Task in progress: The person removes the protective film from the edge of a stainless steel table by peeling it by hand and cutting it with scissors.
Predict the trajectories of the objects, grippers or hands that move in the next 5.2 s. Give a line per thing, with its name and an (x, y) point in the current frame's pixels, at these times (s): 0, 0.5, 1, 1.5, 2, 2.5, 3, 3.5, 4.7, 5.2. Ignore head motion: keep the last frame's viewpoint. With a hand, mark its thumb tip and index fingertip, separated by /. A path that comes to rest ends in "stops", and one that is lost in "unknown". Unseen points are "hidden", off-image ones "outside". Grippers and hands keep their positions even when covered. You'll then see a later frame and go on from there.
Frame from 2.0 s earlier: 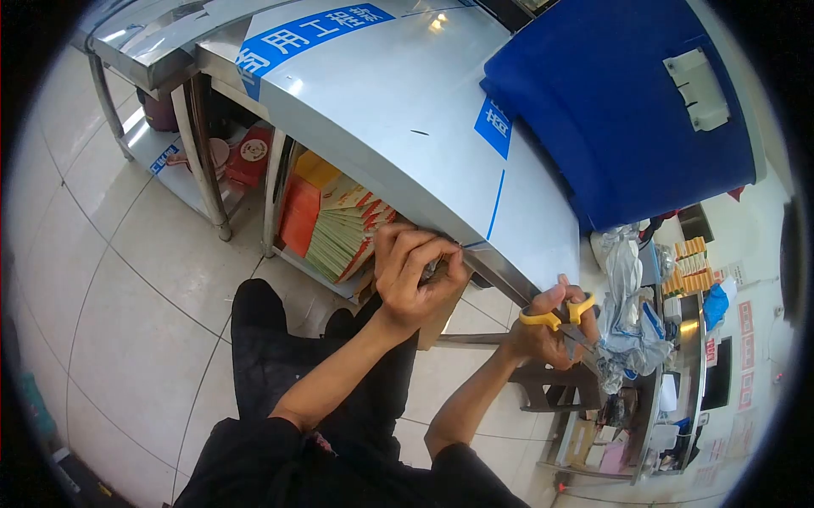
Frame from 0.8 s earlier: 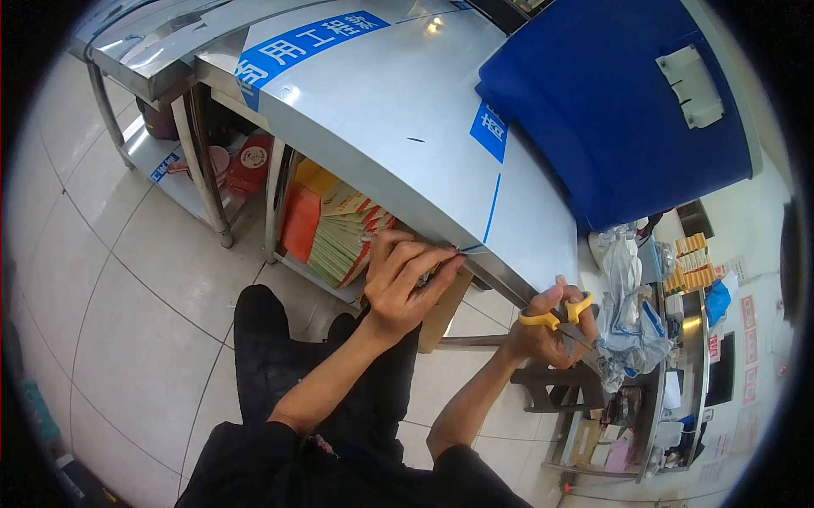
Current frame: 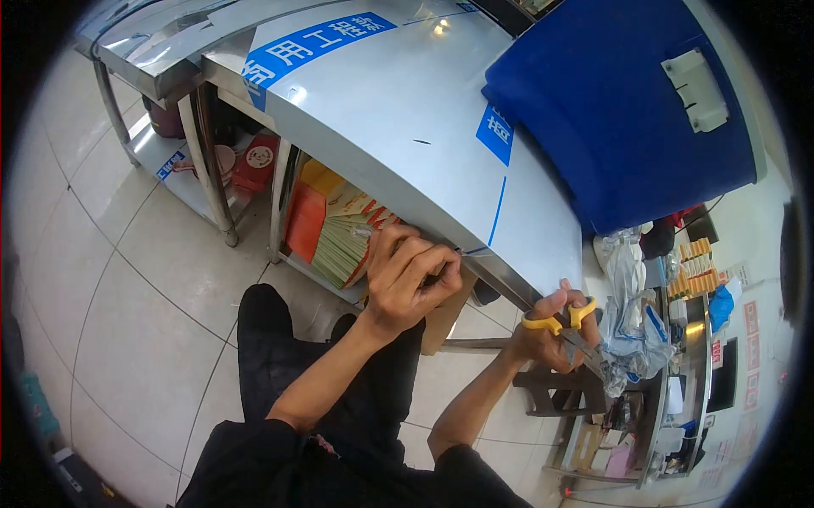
yellow-handled scissors: (568, 330) (568, 327) (554, 333) (496, 333) (478, 305) (429, 325) (404, 318) stops
crumpled strip of protective film: (427, 279) (420, 276) (428, 286) (398, 265) (403, 247) (421, 278) (423, 274) (419, 270) stops
left hand: (447, 256)/(446, 253) (457, 260)/(446, 250) (458, 259)/(462, 258) (423, 247)/(433, 233) (438, 227)/(465, 213) (459, 259)/(459, 256) (452, 255)/(451, 254) (442, 254)/(441, 253) (443, 252)/(441, 252) (436, 251)/(437, 248)
right hand: (563, 290)/(586, 300) (564, 289)/(583, 301) (538, 305)/(581, 308) (493, 360)/(524, 352) (490, 325)/(509, 324) (438, 342)/(457, 334) (407, 334)/(428, 329) (415, 334)/(430, 328) stops

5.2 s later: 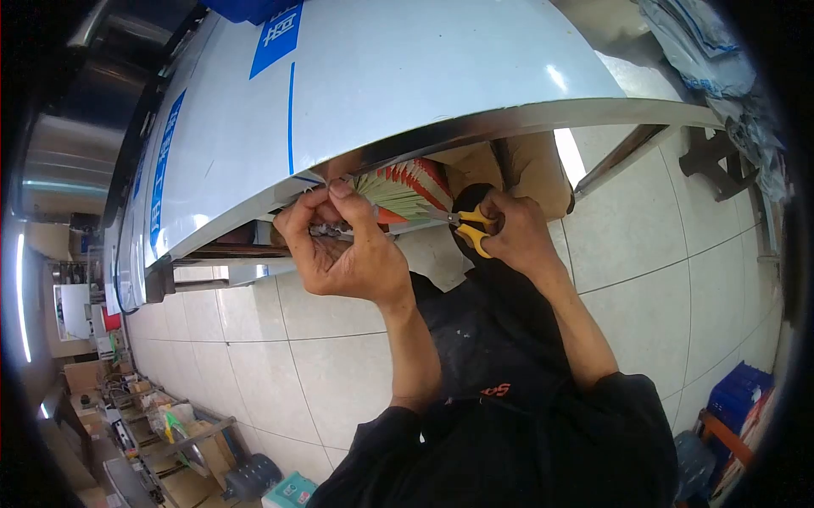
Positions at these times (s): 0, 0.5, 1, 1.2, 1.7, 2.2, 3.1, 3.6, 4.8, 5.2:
yellow-handled scissors: (460, 222) (457, 225) (455, 229) (455, 231) (456, 231) (458, 232) (466, 233) (471, 231) (406, 257) (414, 257)
crumpled strip of protective film: (331, 230) (329, 236) (314, 248) (321, 237) (325, 238) (331, 240) (313, 238) (312, 240) (313, 235) (294, 233)
left hand: (338, 190)/(328, 191) (344, 183)/(324, 187) (325, 197)/(309, 201) (339, 186)/(316, 190) (339, 192)/(329, 195) (346, 194)/(327, 196) (332, 194)/(325, 200) (330, 199)/(324, 204) (299, 198)/(299, 219) (316, 192)/(265, 211)
right hand: (486, 235)/(489, 214) (483, 236)/(486, 217) (483, 240)/(485, 220) (480, 244)/(484, 224) (481, 244)/(484, 223) (479, 243)/(486, 223) (490, 243)/(494, 224) (497, 241)/(498, 221) (427, 245)/(418, 237) (441, 244)/(434, 231)

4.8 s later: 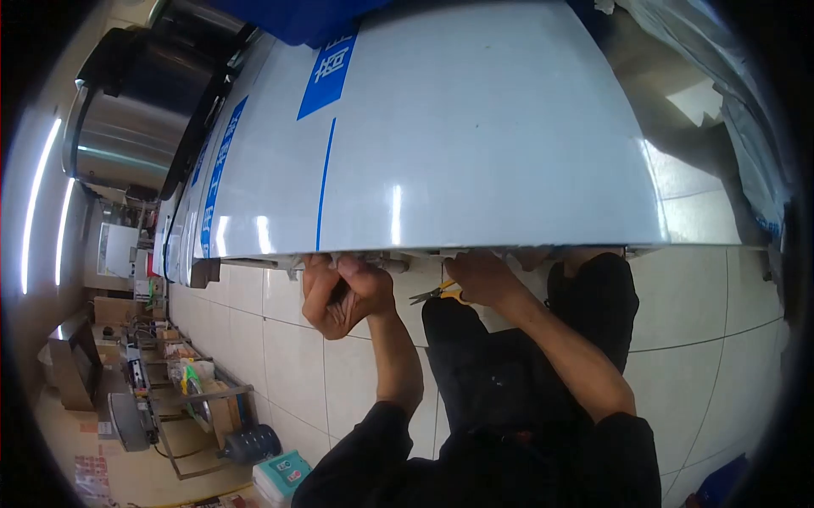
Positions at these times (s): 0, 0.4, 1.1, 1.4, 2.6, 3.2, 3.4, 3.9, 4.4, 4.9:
yellow-handled scissors: (443, 293) (449, 296) (442, 281) (446, 277) (447, 275) (437, 275) (440, 270) (449, 268) (452, 272) (436, 277)
crumpled strip of protective film: (341, 287) (322, 286) (325, 272) (334, 266) (362, 287) (347, 277) (339, 279) (315, 281) (321, 280) (325, 265)
left hand: (333, 251)/(331, 269) (347, 253)/(300, 260) (322, 254)/(304, 260) (317, 267)/(303, 267) (365, 242)/(363, 253) (363, 243)/(351, 258) (355, 245)/(343, 262) (330, 302)/(310, 300) (342, 249)/(330, 254) (344, 249)/(341, 260)
right hand: (465, 286)/(459, 276) (478, 289)/(474, 275) (465, 284)/(461, 268) (470, 278)/(466, 262) (469, 273)/(468, 260) (456, 271)/(448, 254) (461, 264)/(451, 245) (466, 268)/(465, 248) (469, 271)/(466, 256) (460, 278)/(456, 263)

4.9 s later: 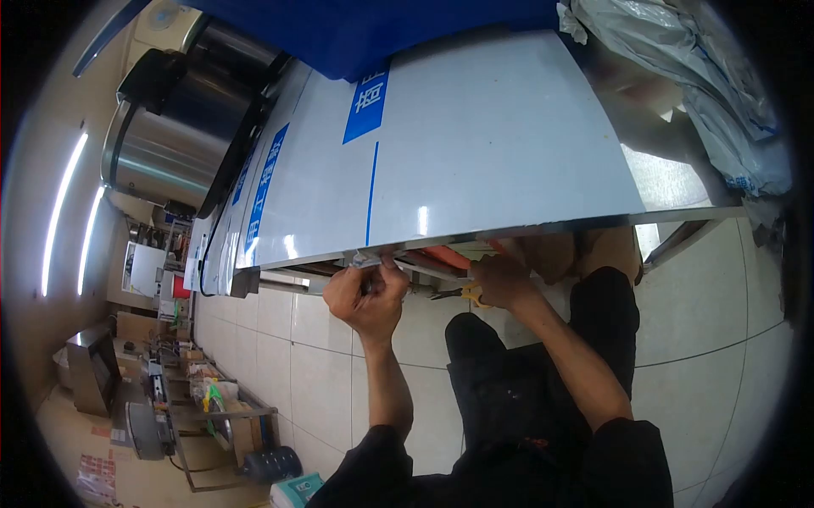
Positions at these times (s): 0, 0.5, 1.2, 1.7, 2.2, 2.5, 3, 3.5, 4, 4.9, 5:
yellow-handled scissors: (464, 292) (475, 278) (470, 286) (472, 284) (470, 288) (479, 279) (481, 283) (468, 283) stops
left hand: (383, 256)/(381, 266) (377, 261)/(374, 269) (357, 264)/(355, 275) (344, 287)/(352, 279) (355, 257)/(351, 270) (357, 274)/(352, 283) (382, 254)/(386, 272) (378, 257)/(373, 271) (391, 257)/(372, 265) (378, 256)/(375, 276) (378, 251)/(368, 278)
right hand: (486, 292)/(482, 279) (495, 283)/(491, 261) (491, 289)/(489, 268) (493, 284)/(484, 263) (490, 289)/(488, 271) (497, 283)/(497, 261) (501, 287)/(503, 267) (486, 292)/(486, 267) (489, 286)/(486, 264) (480, 289)/(481, 267) (488, 285)/(488, 267)

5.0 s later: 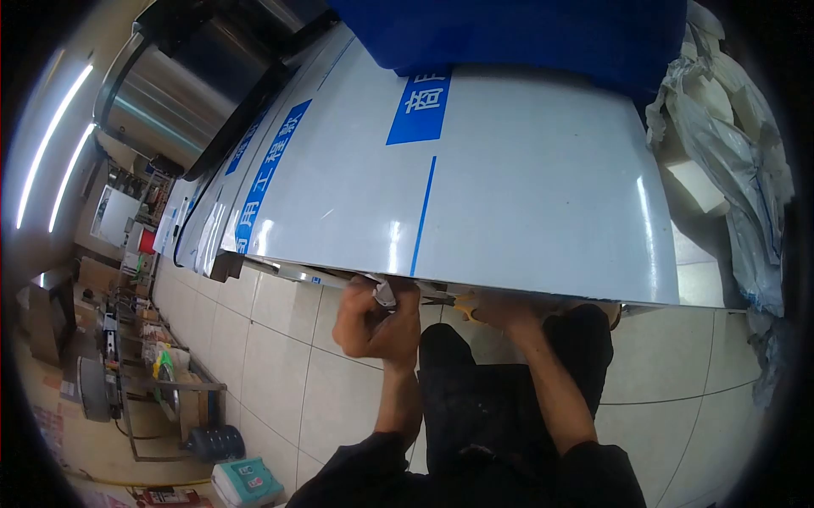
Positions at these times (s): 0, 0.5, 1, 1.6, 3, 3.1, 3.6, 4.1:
yellow-handled scissors: (458, 302) (457, 307) (449, 309) (446, 307) (440, 316) (439, 316) (438, 321) (462, 312)
crumpled strip of protective film: (384, 293) (393, 297) (383, 294) (388, 290) (374, 299) (378, 298) (380, 288) (407, 294)
left hand: (399, 269)/(383, 296) (394, 295)/(346, 313) (376, 274)/(366, 283) (359, 291)/(360, 280) (339, 299)/(338, 292) (349, 286)/(341, 286) (395, 277)/(391, 276) (396, 287)/(407, 286)
right hand: (479, 310)/(481, 292) (472, 312)/(473, 291) (466, 315)/(466, 290) (467, 313)/(454, 281) (462, 324)/(457, 296) (458, 326)/(453, 295) (450, 332)/(455, 305) (471, 323)/(477, 294)

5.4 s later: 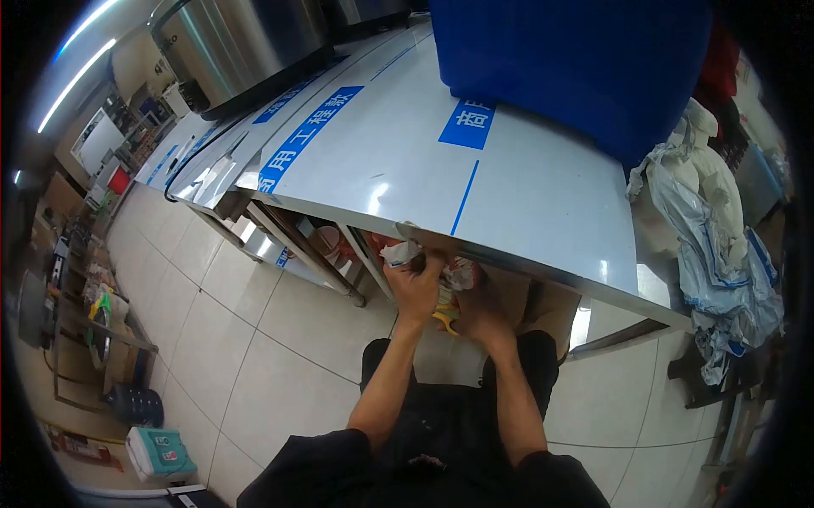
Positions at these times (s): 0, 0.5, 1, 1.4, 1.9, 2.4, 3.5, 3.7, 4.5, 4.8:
yellow-handled scissors: (444, 312) (444, 317) (440, 319) (435, 316) (437, 318) hidden (486, 311) (472, 330) (437, 282) (427, 284)
crumpled strip of protective film: (411, 258) (410, 259) (422, 251) (418, 252) (361, 286) (408, 269) (399, 277) (395, 277) (403, 277) (401, 278)
left hand: (434, 243)/(432, 252) (421, 253)/(410, 244) (441, 250)/(437, 241) (435, 250)/(427, 240) (379, 272)/(366, 257) (414, 246)/(397, 241) (396, 254)/(387, 243) (408, 259)/(386, 250) (417, 264)/(395, 254) (415, 268)/(394, 266)
right hand: (446, 322)/(457, 299) (440, 325)/(455, 303) (437, 332)/(449, 302) (430, 325)/(440, 298) (440, 328)/(449, 307) (457, 327)/(463, 297) (489, 317)/(494, 294) (476, 330)/(482, 308) (436, 331)/(503, 289) (405, 338)/(489, 296)

